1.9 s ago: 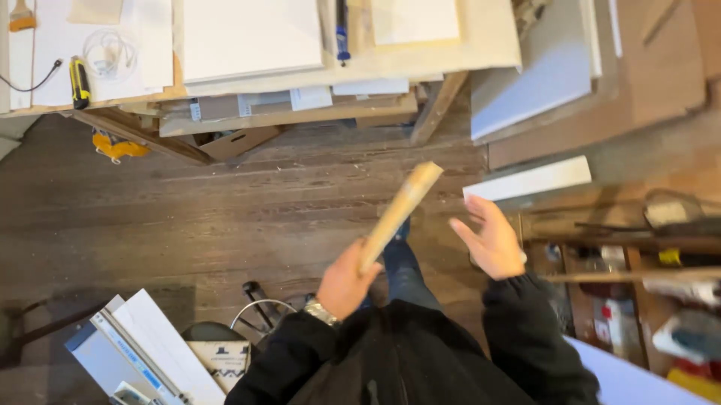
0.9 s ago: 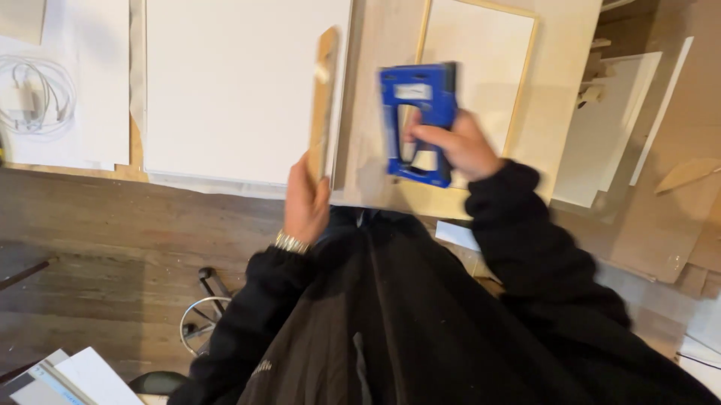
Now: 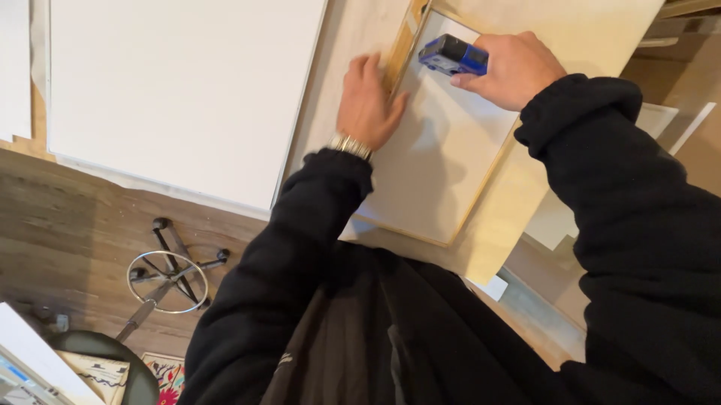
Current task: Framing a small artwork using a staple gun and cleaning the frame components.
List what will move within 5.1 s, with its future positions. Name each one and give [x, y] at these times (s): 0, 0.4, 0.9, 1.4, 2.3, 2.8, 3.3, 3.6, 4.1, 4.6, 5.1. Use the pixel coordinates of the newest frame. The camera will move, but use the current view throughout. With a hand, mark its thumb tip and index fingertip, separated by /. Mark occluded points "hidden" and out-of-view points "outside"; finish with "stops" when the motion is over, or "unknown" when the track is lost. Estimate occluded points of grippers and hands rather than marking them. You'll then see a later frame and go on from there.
wooden strip: [401, 51] [416, 29] [422, 21] [425, 9] [422, 7] [387, 93] [387, 94] [387, 92] [372, 129] [357, 165] [357, 162]
blue staple gun: [456, 57] [454, 54] [462, 34] [464, 23] [463, 28] [426, 121] [416, 125] [418, 124] [417, 152] [372, 228] [367, 225]
left hand: [402, 95]/[374, 52] [421, 63]/[406, 19] [428, 44]/[411, 11] [428, 35]/outside [427, 39]/[411, 14] [391, 125]/[376, 89] [391, 122]/[376, 89] [391, 122]/[377, 88] [377, 152]/[363, 117] [350, 209]/[337, 177] [348, 210]/[336, 177]
right hand: [456, 83]/[474, 62] [457, 79]/[481, 60] [465, 60]/[490, 43] [466, 54]/[491, 37] [462, 55]/[489, 44] [426, 140]/[454, 133] [419, 143]/[446, 136] [418, 141]/[447, 139] [419, 164]/[443, 162] [386, 243]/[399, 228] [383, 244]/[394, 224]

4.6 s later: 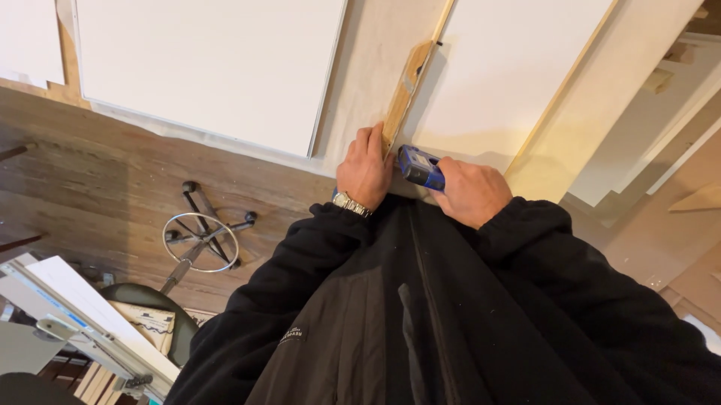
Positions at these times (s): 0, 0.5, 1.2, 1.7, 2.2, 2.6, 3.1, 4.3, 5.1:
wooden strip: [401, 108] [400, 105] [398, 105] outside outside outside outside hidden [639, 31]
blue staple gun: [422, 170] [417, 168] [420, 168] [482, 126] [487, 100] [485, 100] [479, 108] [467, 110] [514, 37]
left hand: [392, 157]/[379, 121] [390, 157]/[378, 121] [388, 153]/[378, 125] outside unknown
right hand: [432, 190]/[445, 174] [428, 192]/[439, 170] [428, 189]/[443, 166] [469, 137]/[484, 134] [472, 109]/[481, 115] [468, 103]/[480, 110] [465, 115]/[479, 110] unknown

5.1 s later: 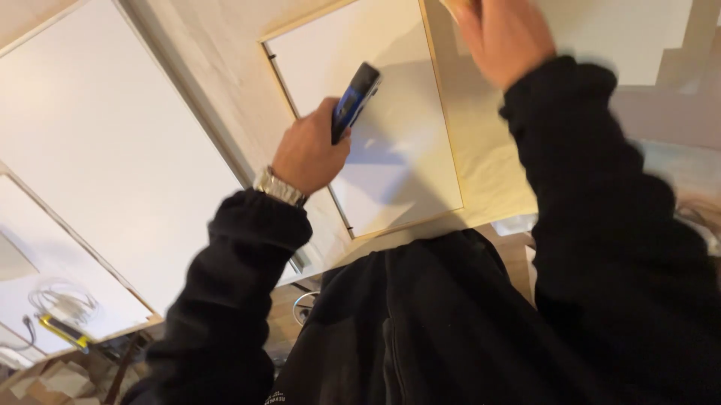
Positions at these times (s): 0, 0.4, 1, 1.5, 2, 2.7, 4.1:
wooden strip: [456, 7] [493, 51] outside outside outside outside [454, 66]
blue staple gun: [353, 105] [386, 31] [378, 13] [380, 6] [382, 4] [384, 4] [419, 120]
left hand: [345, 131]/[341, 108] [352, 47]/[360, 27] [349, 37]/[350, 11] [352, 29]/[354, 3] [365, 29]/[350, 12] [369, 29]/[347, 24] [393, 139]/[387, 131]
right hand: [458, 7]/[477, 8] [471, 96]/[501, 64] [426, 5]/outside outside [427, 4]/outside [426, 1]/outside [446, 107]/[469, 94]

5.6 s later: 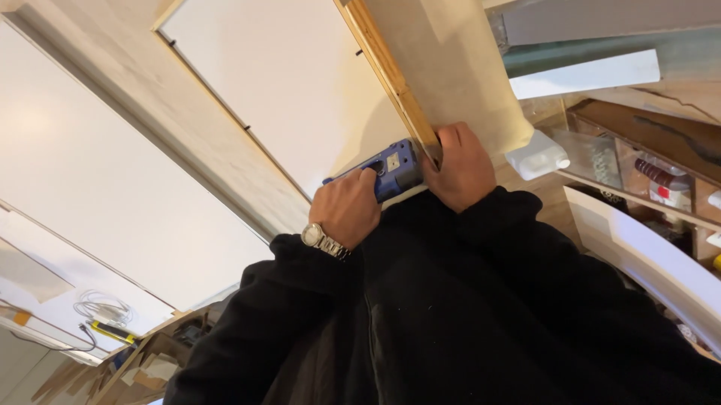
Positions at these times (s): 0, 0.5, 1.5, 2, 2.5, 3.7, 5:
wooden strip: [397, 84] [394, 84] outside outside outside outside outside
blue staple gun: [385, 172] [392, 178] [378, 181] [319, 174] [295, 117] [201, 61] [297, 80]
left hand: [372, 197]/[366, 189] [383, 203]/[373, 193] [380, 207]/[361, 190] [334, 210]/[334, 188] [304, 187]/[277, 112] [184, 34]/outside [186, 23]/outside
right hand: [423, 157]/[435, 134] [420, 154]/[434, 135] [469, 50]/[480, 30] outside [309, 103]/[314, 112] [195, 94]/[215, 89] [289, 101]/[307, 93]

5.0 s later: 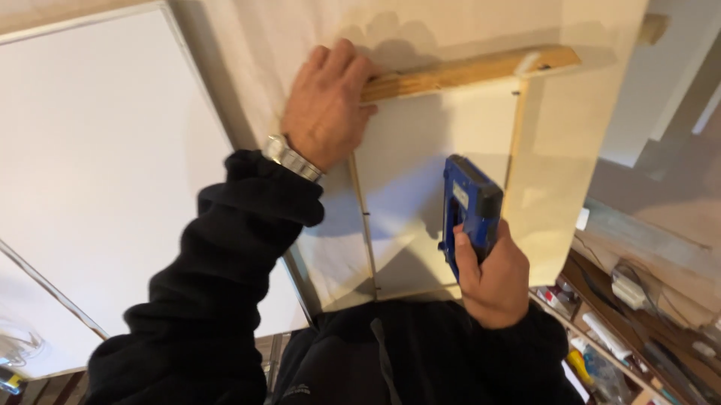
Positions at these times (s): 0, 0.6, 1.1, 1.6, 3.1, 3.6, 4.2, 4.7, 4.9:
wooden strip: [456, 74] [456, 74] [455, 72] [455, 71] [415, 300] [417, 303] [426, 292] [426, 285] [428, 283]
blue staple gun: [470, 214] [501, 156] [501, 144] [499, 141] [528, 318] [472, 284] [405, 258] stops
left hand: [374, 109]/[376, 72] [471, 83]/[491, 47] [472, 73]/[489, 44] [475, 72]/[486, 45] [402, 287]/[386, 291] [397, 314]/[375, 317] [384, 299]/[382, 286] [386, 290]/[385, 281] [386, 288]/[384, 280]
right hand: [461, 232]/[468, 225] [491, 185]/[501, 181] [489, 173]/[504, 170] [485, 168]/[506, 170] [539, 334]/[524, 307] [487, 306]/[489, 277] [415, 252]/[398, 248] [418, 252]/[404, 244] [420, 262]/[407, 244]

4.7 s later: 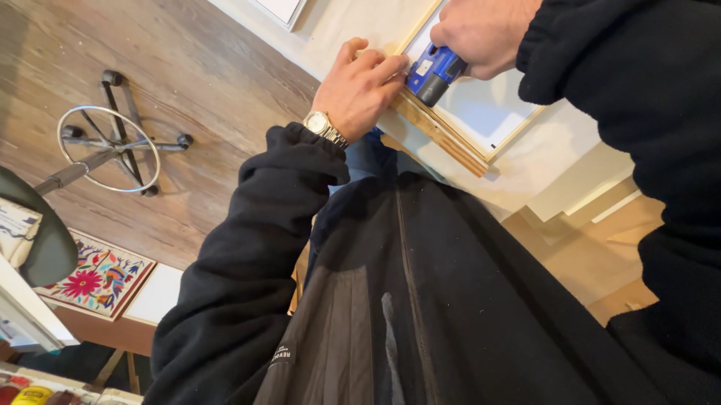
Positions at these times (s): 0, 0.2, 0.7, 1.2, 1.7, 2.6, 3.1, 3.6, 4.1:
wooden strip: [426, 124] [430, 124] [427, 124] [429, 123] [417, 126] [435, 139] stops
blue staple gun: [436, 71] [434, 72] [432, 76] [457, 59] [509, 110] [495, 141] [493, 145] [492, 143] [596, 130]
left hand: [389, 92]/[398, 80] [391, 90]/[397, 79] [393, 89]/[396, 80] [399, 92]/[409, 78] [423, 134]/[433, 118] [454, 155]/[462, 141] [454, 157]/[460, 144] [456, 159]/[458, 148] [460, 160]/[473, 147]
right hand: [457, 75]/[458, 49] [450, 87]/[462, 52] [455, 82]/[466, 55] [477, 72]/[476, 50] [523, 124]/[522, 98] [515, 149]/[518, 121] [517, 150]/[518, 125] [518, 153]/[521, 124] [589, 162]/[620, 136]

